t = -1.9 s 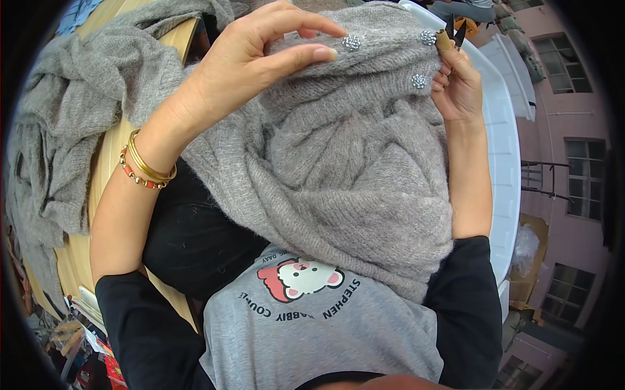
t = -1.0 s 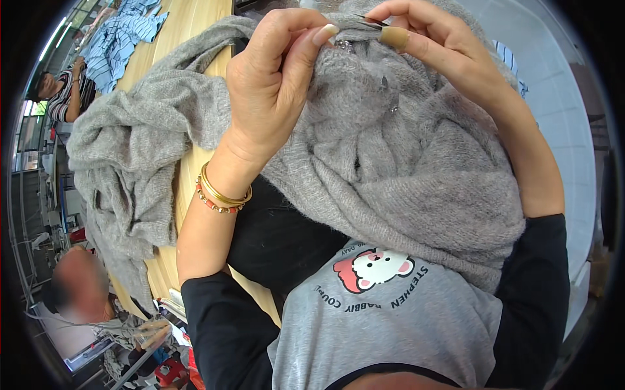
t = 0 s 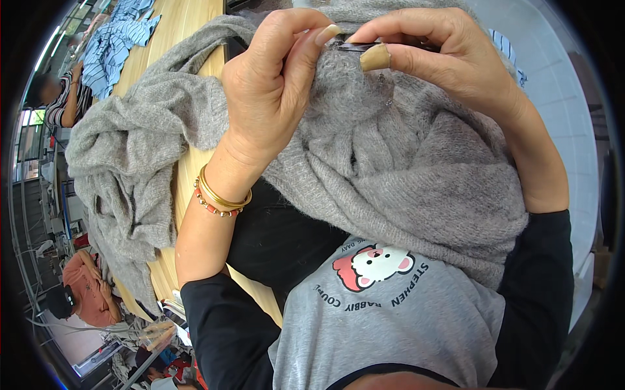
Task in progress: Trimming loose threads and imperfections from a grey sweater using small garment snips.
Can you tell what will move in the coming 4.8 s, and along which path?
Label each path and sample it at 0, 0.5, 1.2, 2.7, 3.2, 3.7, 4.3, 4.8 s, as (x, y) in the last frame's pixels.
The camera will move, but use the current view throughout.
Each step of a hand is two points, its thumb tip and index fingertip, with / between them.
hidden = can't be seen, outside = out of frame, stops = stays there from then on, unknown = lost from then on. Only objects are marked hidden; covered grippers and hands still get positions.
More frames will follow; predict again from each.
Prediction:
black thread snips: (376, 46) (375, 50) outside (371, 43) (378, 47) (376, 50) (379, 42) (376, 51)
grey sweater with jeweled buttons: (361, 122) (366, 127) (375, 110) (368, 122) (379, 128) (384, 134) (379, 132) (375, 137)
left hand: (314, 39)/(318, 25) (313, 39)/(317, 24) (278, 14)/(310, 19) (315, 35)/(324, 21) (321, 41)/(329, 26) (323, 44)/(328, 28) (317, 38)/(326, 23) (318, 40)/(320, 21)
right hand: (400, 70)/(366, 43) (398, 68)/(367, 43) outside (391, 56)/(363, 40) (394, 63)/(368, 47) (405, 77)/(373, 54) (415, 75)/(386, 43) (414, 89)/(384, 59)

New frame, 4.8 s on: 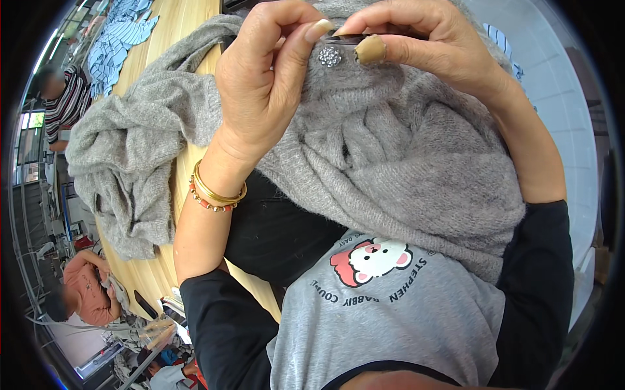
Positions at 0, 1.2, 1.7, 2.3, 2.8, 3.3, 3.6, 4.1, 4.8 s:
black thread snips: (357, 39) hidden outside (325, 92) (340, 57) (335, 52) (336, 58) (326, 62) (325, 63)
grey sweater with jeweled buttons: (361, 122) (344, 121) (327, 128) (340, 154) (339, 141) (335, 142) (331, 148) (327, 158) (326, 152)
left hand: (305, 33)/(307, 16) (305, 114)/(279, 105) (266, 87)/(254, 100) (323, 158)/(319, 151) (290, 118)/(282, 103) (270, 85)/(279, 83) (270, 87)/(281, 95) (264, 90)/(277, 82) (274, 90)/(288, 89)
right hand: (396, 74)/(365, 46) outside (347, 11)/outside (307, 114)/(294, 101) (325, 83)/(319, 86) (323, 81)/(317, 86) (319, 88)/(314, 88) (315, 88)/(325, 99) (316, 88)/(326, 97)

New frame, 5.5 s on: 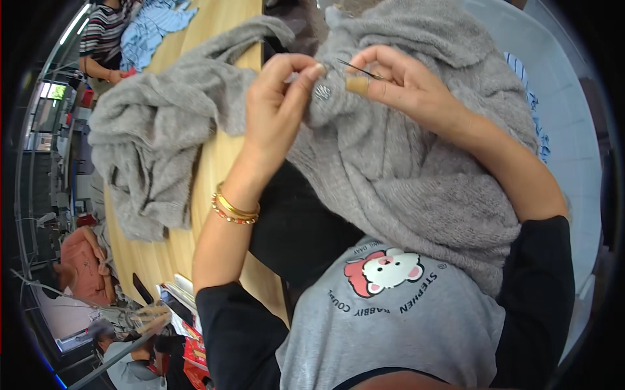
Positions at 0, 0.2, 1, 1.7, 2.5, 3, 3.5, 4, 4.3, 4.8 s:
black thread snips: (363, 71) (351, 76) (368, 89) (363, 90) (371, 72) (414, 30) hidden (482, 2) (473, 4) (452, 10)
grey sweater with jeweled buttons: (361, 141) (365, 144) (368, 146) (363, 148) (355, 135) (358, 103) (281, 30) (247, 145) (252, 161) (225, 173)
left hand: (316, 71)/(317, 71) (313, 69)/(316, 66) (325, 77)/(327, 72) (317, 78)/(324, 69) (291, 68)/(291, 60) (334, 132)/(347, 95) unknown
right hand: (361, 90)/(353, 81) (361, 93)/(347, 78) (363, 101)/(344, 84) (365, 107)/(349, 79) (364, 76)/(358, 56) (403, 46)/(388, 14) unknown

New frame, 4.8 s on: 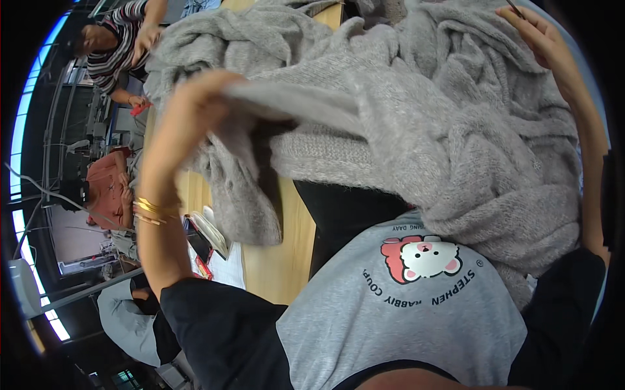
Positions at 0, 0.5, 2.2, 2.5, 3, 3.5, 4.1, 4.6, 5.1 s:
black thread snips: (516, 12) hidden hidden hidden outside (456, 25) (457, 33) stops
grey sweater with jeweled buttons: (278, 117) (263, 108) (205, 58) stops
grey sweater with jeweled buttons: (488, 166) (488, 166) (488, 125) (446, 104) (415, 100) (452, 95) (449, 93) (447, 94) (440, 83)
left hand: (212, 103)/(227, 81) (104, 67)/(109, 55) (469, 47)/(477, 57) outside outside (416, 21)/(424, 18) (411, 32)/(413, 26) (409, 34)/(416, 30) (408, 32)/(410, 24)

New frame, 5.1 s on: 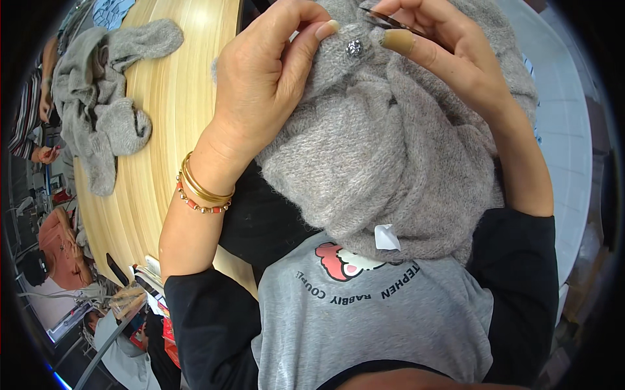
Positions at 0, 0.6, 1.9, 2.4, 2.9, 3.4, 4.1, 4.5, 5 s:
black thread snips: (395, 23) (397, 47) (398, 50) (390, 56) (388, 43) (434, 5) (396, 20) (393, 28) (367, 49)
grey sweater with jeweled buttons: (373, 151) (376, 159) (383, 158) (381, 160) (368, 168) (369, 146) (370, 155) stops
left hand: (322, 31)/(326, 18) (338, 38)/(343, 25) (322, 24)/(336, 21) (337, 17)/(349, 23) (332, 22)/(346, 32) (301, 32)/(319, 27) (307, 28)/(312, 15) (300, 23)/(303, 15) (316, 23)/(318, 15)
right hand: (393, 36)/(382, 18) (396, 70)/(372, 30) (384, 61)/(364, 21) (404, 67)/(385, 37) (365, 73)/(360, 67) (406, 11)/(434, 35) (389, 28)/(373, 5) (422, 93)/(403, 37) (376, 46)/(340, 39)

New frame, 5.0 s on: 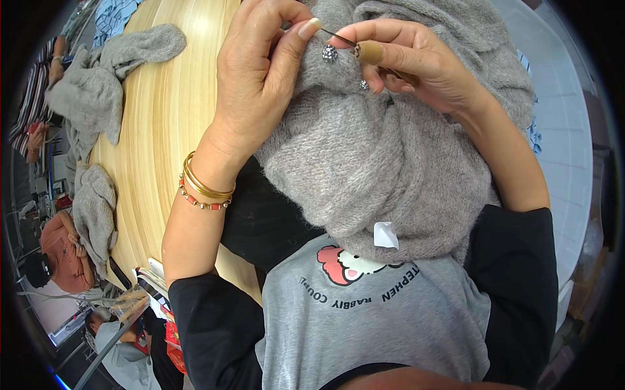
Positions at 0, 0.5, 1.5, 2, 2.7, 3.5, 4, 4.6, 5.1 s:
black thread snips: (361, 51) (363, 47) (362, 54) outside outside (381, 38) (381, 52) (384, 51) outside
grey sweater with jeweled buttons: (371, 154) (369, 155) (362, 160) (366, 141) (372, 141) (371, 148) (373, 154) (363, 151) (370, 139)
left hand: (313, 28)/(314, 20) (327, 25)/(327, 27) (335, 38)/(333, 41) (272, 14)/(295, 21) (292, 32)/(300, 26) (306, 34)/(314, 20) (315, 40)/(325, 24) (314, 14)/(321, 16) (286, 21)/(307, 18)
right hand: (369, 47)/(336, 43) (378, 62)/(350, 38) (398, 95)/(386, 76) (431, 8)/(417, 5) (427, 17)/(420, 16) (380, 62)/(356, 33) (377, 74)/(350, 42) (364, 86)/(346, 54) (451, 2)/outside

